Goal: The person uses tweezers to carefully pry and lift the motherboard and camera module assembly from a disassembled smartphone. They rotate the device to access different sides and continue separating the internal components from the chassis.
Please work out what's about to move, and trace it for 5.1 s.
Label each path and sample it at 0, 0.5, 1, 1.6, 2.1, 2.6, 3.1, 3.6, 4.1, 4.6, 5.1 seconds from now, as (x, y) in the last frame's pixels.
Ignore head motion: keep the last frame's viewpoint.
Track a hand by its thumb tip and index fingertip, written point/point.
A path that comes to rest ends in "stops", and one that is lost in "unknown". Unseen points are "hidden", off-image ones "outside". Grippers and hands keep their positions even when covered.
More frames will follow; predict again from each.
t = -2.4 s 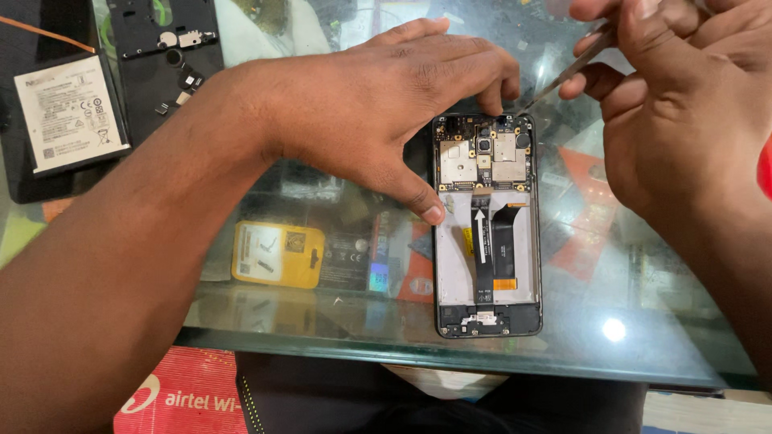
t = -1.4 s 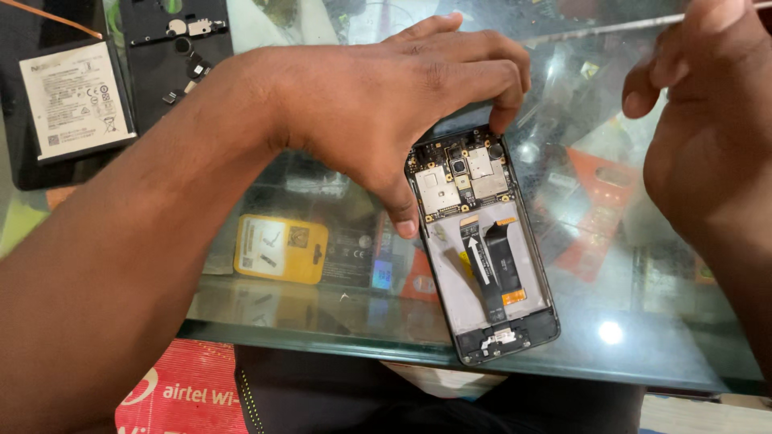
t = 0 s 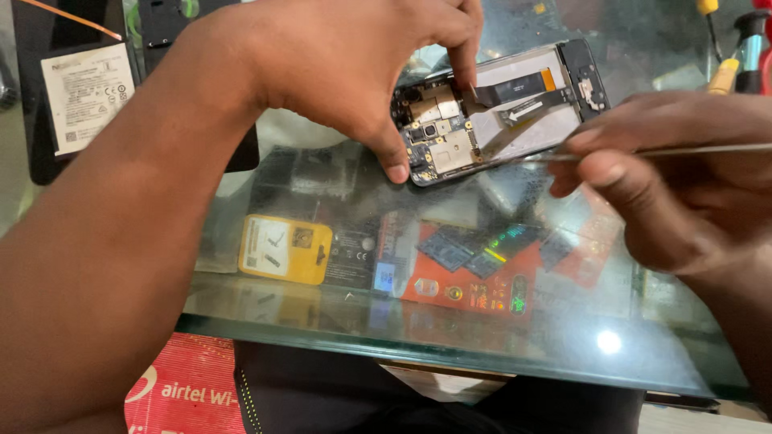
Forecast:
open smartphone chassis: (499, 112) (486, 102) (486, 99) (484, 44) (474, 12) (467, 16) (439, 26) (437, 30) (439, 26) (453, 39) (456, 43)
metal tweezers: (663, 152) (637, 126) (532, 183) (583, 137) (656, 53) (670, 48) (661, 39) (664, 68) (667, 66) (662, 44) (654, 41)
phone motherboard with camera module: (435, 130) (442, 154) (437, 148) (435, 85) (441, 61) (464, 79) (442, 92) (440, 94) (441, 92) (452, 105) (451, 110)
left hand: (393, 181)/(461, 87) (435, 165)/(449, 37) (431, 71)/(423, 58) (453, 54)/(456, 44) (448, 25)/(452, 14) (453, 10)/(429, 3) outside outside outside outside outside
right hand: (600, 167)/(601, 142) (624, 107)/(613, 99) (513, 167)/(493, 167) (552, 137)/(536, 113) (636, 59)/(595, 65) (667, 32)/(599, 51) (660, 20)/(584, 57) (640, 48)/(584, 77) (612, 51)/(572, 73) (654, 29)/(583, 81) (633, 21)/(567, 75)

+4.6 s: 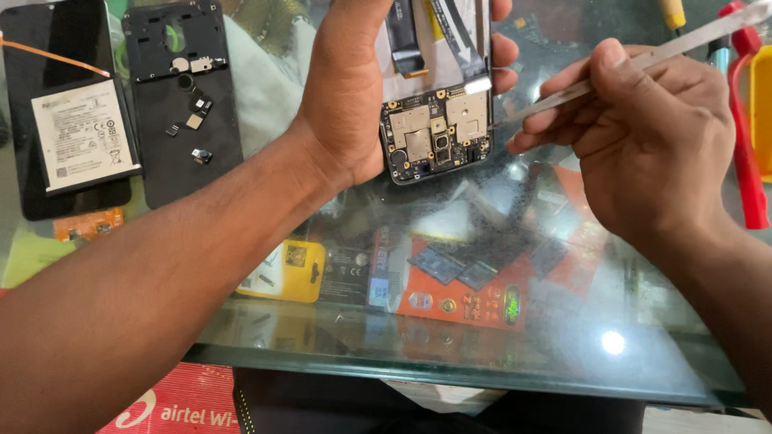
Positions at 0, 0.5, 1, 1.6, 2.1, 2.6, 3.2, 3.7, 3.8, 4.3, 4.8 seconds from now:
open smartphone chassis: (434, 72) (437, 76) (440, 75) (452, 87) (471, 106) (473, 104) (461, 100) (461, 102) (457, 100) (438, 81) (412, 54)
metal tweezers: (633, 66) (625, 65) (593, 77) (564, 131) (583, 145) (597, 141) (592, 156) (606, 153) (632, 146) (645, 110) (646, 110)
phone motherboard with camera module: (437, 133) (436, 138) (440, 136) (447, 153) (458, 176) (459, 174) (444, 168) (443, 169) (442, 168) (432, 143) (418, 113)
left hand: outside/(483, 4) outside/(494, 19) outside/(497, 19) outside/(490, 51) outside/(511, 53) outside/(517, 59) outside/(509, 45) outside/(523, 44) (464, 8)/(520, 59) (435, 53)/(490, 37) (401, 22)/(453, 10)
right hand: (624, 53)/(562, 102) (604, 47)/(546, 97) (588, 55)/(537, 102) (513, 150)/(536, 109) (509, 148)/(534, 132) (512, 136)/(551, 122) (522, 148)/(545, 138) (535, 140)/(554, 129) (562, 126)/(567, 111) (633, 90)/(574, 108) (578, 105)/(565, 110)

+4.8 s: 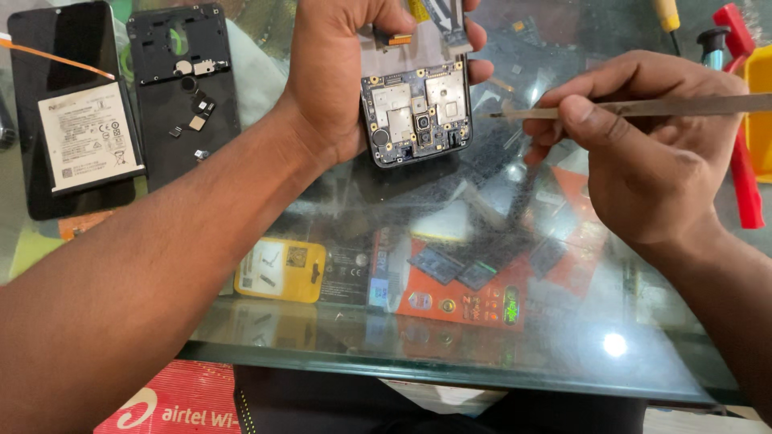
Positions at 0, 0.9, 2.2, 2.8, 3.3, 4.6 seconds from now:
open smartphone chassis: (410, 55) (423, 72) (436, 81) (444, 91) (447, 96) (457, 97)
metal tweezers: (639, 108) (622, 88) (649, 79) (563, 151) (561, 161) (538, 178)
phone motherboard with camera module: (416, 113) (424, 133) (438, 144) (441, 157) (442, 161) (451, 173)
left hand: (399, 24)/(450, 12) (423, 40)/(477, 19) (440, 25)/(488, 30) (457, 10)/(493, 40) (472, 30)/(503, 58) outside/(502, 22)
right hand: (573, 104)/(561, 110) (555, 97)/(536, 110) (649, 94)/(589, 83) (489, 192)/(532, 130) (497, 199)/(536, 160) (481, 209)/(527, 170)

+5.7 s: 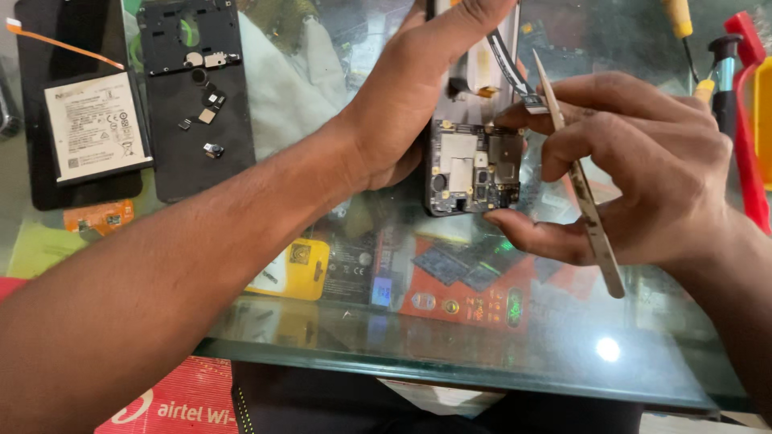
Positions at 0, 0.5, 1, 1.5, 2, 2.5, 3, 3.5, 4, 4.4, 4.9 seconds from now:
open smartphone chassis: (473, 96) (522, 72) (532, 103) (529, 115) (536, 124) (538, 131) (541, 129) (541, 129) (546, 130) (546, 132) (529, 161)
metal tweezers: (578, 174) (602, 165) (707, 152) (649, 164) (649, 167) (652, 174) (659, 176) (688, 142) (655, 186) (652, 184) (661, 156)
phone motherboard with camera module: (475, 168) (482, 134) (470, 158) (462, 165) (461, 164) (462, 168) (465, 165) (466, 166) (469, 166) (469, 169) (472, 200)
left hand: outside/(517, 23) outside/(553, 46) (518, 35)/(567, 103) (532, 49)/(553, 126) (557, 49)/(559, 143) (571, 58)/(560, 158) (578, 54)/(559, 159) (583, 56)/(568, 152) (589, 53)/(576, 149) (564, 67)/(586, 150) (597, 117)/(587, 176)
right hand: (499, 208)/(563, 166) (511, 189)/(578, 141) (681, 154)/(662, 137) (592, 169)/(602, 132) (597, 184)/(609, 140) (594, 195)/(609, 148) (614, 199)/(617, 153) (625, 188)/(629, 157) (609, 198)/(620, 165) (595, 210)/(614, 167) (694, 182)/(652, 146)

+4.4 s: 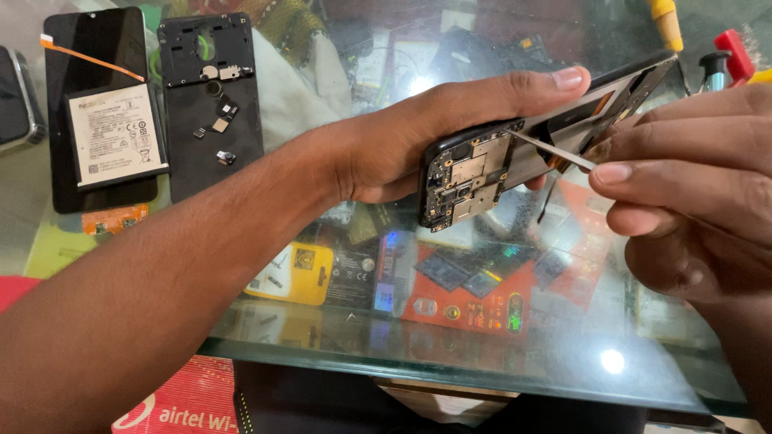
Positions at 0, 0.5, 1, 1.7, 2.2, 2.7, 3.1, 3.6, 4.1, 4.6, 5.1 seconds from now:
open smartphone chassis: (543, 141) (526, 170) (524, 133) (502, 163) (512, 142) (509, 142) stops
metal tweezers: (645, 190) (654, 165) (640, 127) (550, 131) (557, 126) (555, 128) (555, 128) stops
phone motherboard with camera module: (469, 176) (472, 206) (474, 188) (441, 170) (445, 148) (444, 139) (445, 135) (444, 136) (447, 131) (449, 131) (453, 137)
left hand: (557, 80)/(583, 159) (591, 127)/(585, 185) (542, 69)/(557, 145) (490, 108)/(485, 100) (436, 200)/(509, 89) (427, 181)/(486, 97) (430, 178)/(489, 100) (431, 168)/(486, 95) (439, 180)/(478, 88) (438, 186)/(471, 87) (451, 175)/(479, 97)
right hand: (591, 216)/(609, 175) (686, 189)/(646, 155) (686, 146)/(626, 122) (505, 229)/(507, 105) (509, 205)/(519, 110) (506, 203)/(522, 107) (506, 203)/(528, 108) (504, 205)/(531, 107) (506, 203)/(533, 106) (504, 207)/(531, 113) (503, 209)/(527, 113)

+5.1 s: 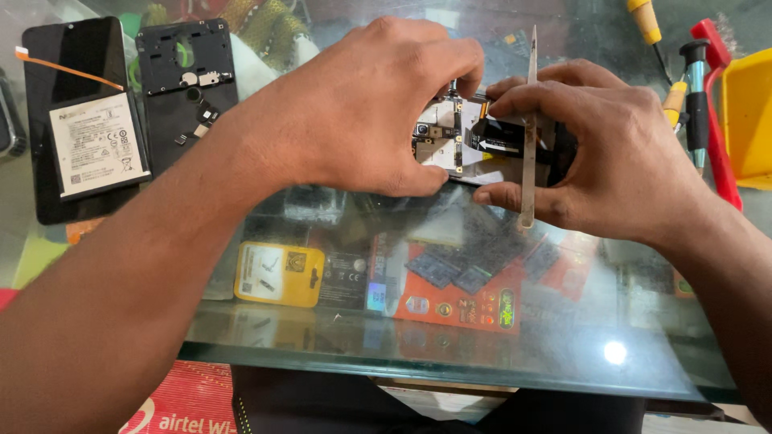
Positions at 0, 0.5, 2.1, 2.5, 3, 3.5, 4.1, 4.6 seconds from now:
open smartphone chassis: (482, 140) (484, 142) (481, 142) (480, 148) (481, 157) stops
metal tweezers: (530, 127) (531, 126) (544, 132) (545, 141) (661, 135) (714, 179) (720, 109) (628, 112)
phone motherboard with camera module: (432, 134) (426, 140) hidden (410, 66) (520, 93) (526, 128) (591, 48) (518, 100)
right hand: (486, 203)/(505, 107) (485, 204)/(504, 111) (491, 199)/(534, 134) (492, 212)/(538, 144) (549, 116)/(615, 135) (583, 120)/(647, 183) (599, 77)/(624, 75) (539, 95)/(601, 109)

